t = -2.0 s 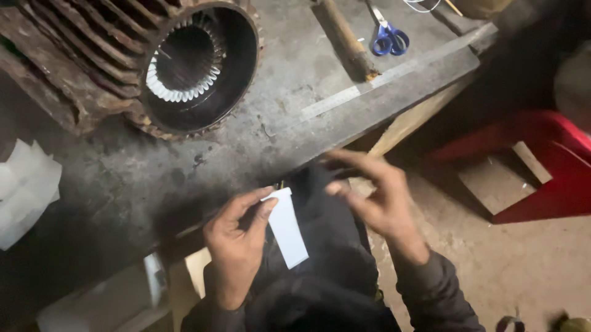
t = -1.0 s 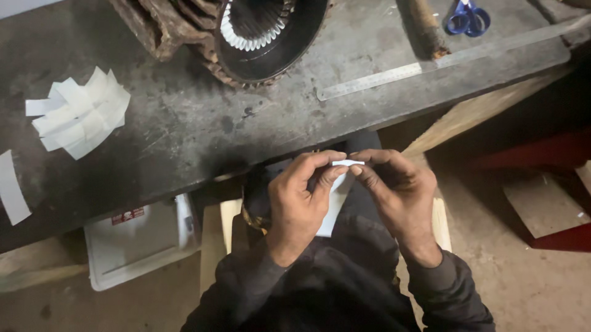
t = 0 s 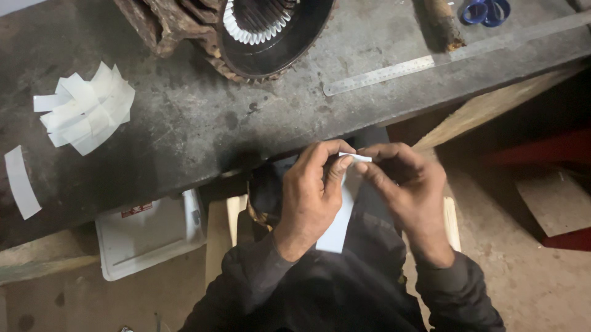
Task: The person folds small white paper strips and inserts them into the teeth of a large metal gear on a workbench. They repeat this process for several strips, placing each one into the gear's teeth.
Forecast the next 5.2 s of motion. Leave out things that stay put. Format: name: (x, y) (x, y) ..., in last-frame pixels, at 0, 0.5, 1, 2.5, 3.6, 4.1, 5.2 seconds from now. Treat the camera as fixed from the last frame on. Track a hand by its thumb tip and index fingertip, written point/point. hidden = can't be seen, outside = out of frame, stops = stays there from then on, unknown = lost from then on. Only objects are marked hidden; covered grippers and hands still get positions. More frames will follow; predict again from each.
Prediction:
white paper strip: (344, 205) (342, 202) (340, 197) (340, 191) (329, 181) (294, 185) (282, 129)
left hand: (351, 156)/(345, 149) (349, 157)/(343, 150) (347, 159)/(343, 151) (344, 163)/(343, 154) (336, 160)/(331, 153) (318, 168)/(314, 161) (341, 148)/(324, 118)
right hand: (360, 168)/(365, 149) (366, 165)/(365, 156) (359, 167)/(360, 151) (357, 164)/(356, 157) (348, 166)/(350, 159) (346, 176)/(347, 167) (334, 102)/(337, 83)

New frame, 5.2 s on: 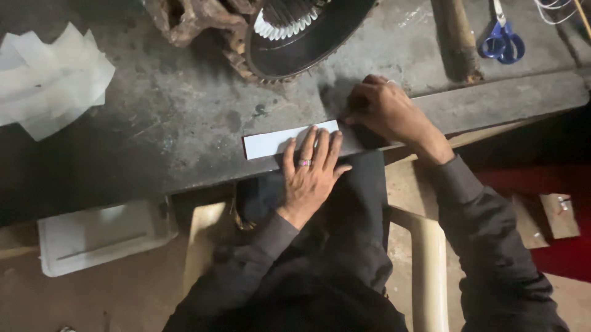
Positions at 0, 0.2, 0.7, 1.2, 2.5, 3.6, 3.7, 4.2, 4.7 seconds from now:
white paper strip: (288, 139) (288, 140) (287, 148) (290, 141) (293, 140) (290, 141) (282, 158) (336, 169) (336, 155)
long steel ruler: (480, 91) (472, 94) (452, 88) (477, 105) (482, 88) (496, 95) stops
left hand: (347, 167)/(335, 135) (350, 168)/(338, 135) (349, 166)/(336, 141) (351, 163)/(340, 129) (343, 161)/(331, 132) (328, 182)/(335, 169) (321, 185)/(328, 175) (276, 165)/(285, 146) (310, 136)/(302, 104)
right hand: (347, 119)/(352, 99) (342, 122)/(344, 114) (342, 130)/(342, 125) (328, 112)/(333, 101) (354, 107)/(358, 98) (353, 195)/(350, 176) (363, 195)/(358, 176) (402, 185)/(413, 170) (376, 184)/(371, 179)

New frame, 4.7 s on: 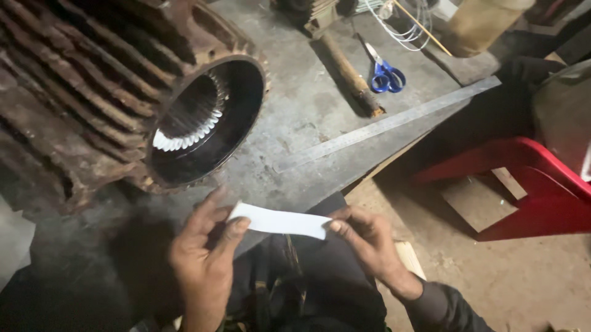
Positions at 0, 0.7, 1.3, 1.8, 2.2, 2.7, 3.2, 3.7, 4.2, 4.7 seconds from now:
white paper strip: (281, 222) (302, 213) (287, 220) (282, 237) (297, 231) (257, 252) (255, 253) (274, 219) (234, 210) (240, 209)
long steel ruler: (390, 123) (390, 123) (390, 123) (390, 123) (390, 123) (390, 123) (390, 123) (391, 120) (390, 121) (402, 102)
blue-handled scissors: (383, 70) (383, 70) (383, 70) (383, 70) (383, 70) (383, 70) (402, 50) (400, 58) stops
wooden-handled hammer: (349, 74) (349, 74) (349, 74) (349, 74) (349, 74) (349, 74) (367, 45) (371, 66) stops
left hand: (246, 220)/(230, 193) (297, 220)/(292, 206) (282, 211)/(279, 207) (284, 227)/(279, 220) (291, 224)/(280, 221) (259, 237)/(251, 231) (253, 239)/(248, 236) (279, 207)/(270, 202) (289, 215)/(278, 204) (303, 228)/(280, 198)
right hand: (329, 231)/(324, 228) (318, 214)/(315, 201) (380, 159)/(427, 120) (300, 229)/(299, 218) (295, 235)/(297, 224) (368, 120)/(377, 97) (396, 73)/(400, 64) (336, 153)/(331, 132) (290, 176)/(286, 154) (339, 138)/(328, 133)

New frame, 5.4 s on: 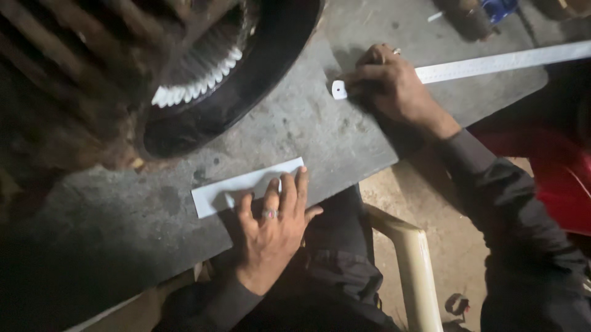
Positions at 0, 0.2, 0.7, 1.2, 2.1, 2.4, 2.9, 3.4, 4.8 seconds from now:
white paper strip: (248, 186) (248, 187) (253, 178) (251, 182) (250, 182) (250, 184) (253, 179) (252, 179) (365, 170)
long steel ruler: (480, 65) (462, 85) (443, 87) (433, 97) (436, 99) (434, 109) (438, 83) (437, 99) (430, 84)
left hand: (318, 205)/(299, 168) (320, 206)/(298, 169) (324, 201)/(303, 162) (323, 205)/(301, 170) (326, 216)/(292, 169) (325, 212)/(293, 168) (328, 216)/(292, 167) (327, 214)/(291, 167) (344, 177)/(342, 151)
right hand: (359, 95)/(350, 83) (358, 148)/(346, 138) (330, 143)/(322, 134) (314, 163)/(309, 151) (309, 160)/(300, 148) (321, 178)/(305, 159) (318, 149)/(318, 137) (318, 170)/(312, 158) (403, 155)/(403, 159)

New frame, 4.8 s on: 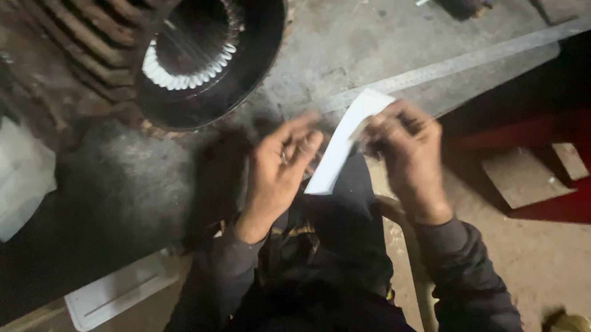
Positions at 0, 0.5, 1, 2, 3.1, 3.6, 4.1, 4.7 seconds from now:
white paper strip: (344, 138) (374, 104) (331, 161) (280, 166) (312, 81) (303, 82) (244, 47) (247, 50)
left hand: (318, 142)/(320, 122) (321, 155)/(327, 152) (341, 183)/(325, 128) (276, 172)/(275, 156) (248, 150)/(245, 132) (250, 150)/(246, 134) stops
right hand: (377, 122)/(378, 126) (417, 84)/(419, 91) (337, 184)/(349, 168) (290, 182)/(289, 152) (250, 52)/(252, 40) (245, 55)/(257, 15) (252, 63)/(243, 27) (251, 65)/(252, 25)

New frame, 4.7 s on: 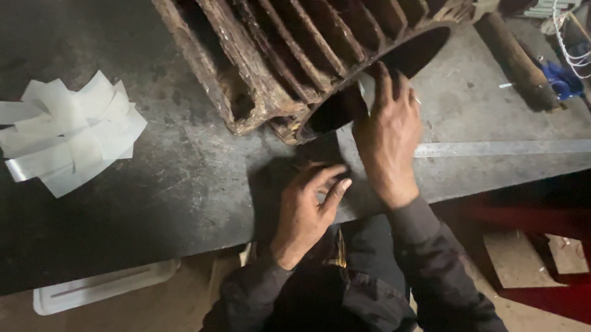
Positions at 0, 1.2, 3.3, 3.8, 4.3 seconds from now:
right hand: (362, 101)/(384, 69) (371, 89)/(375, 81) unknown

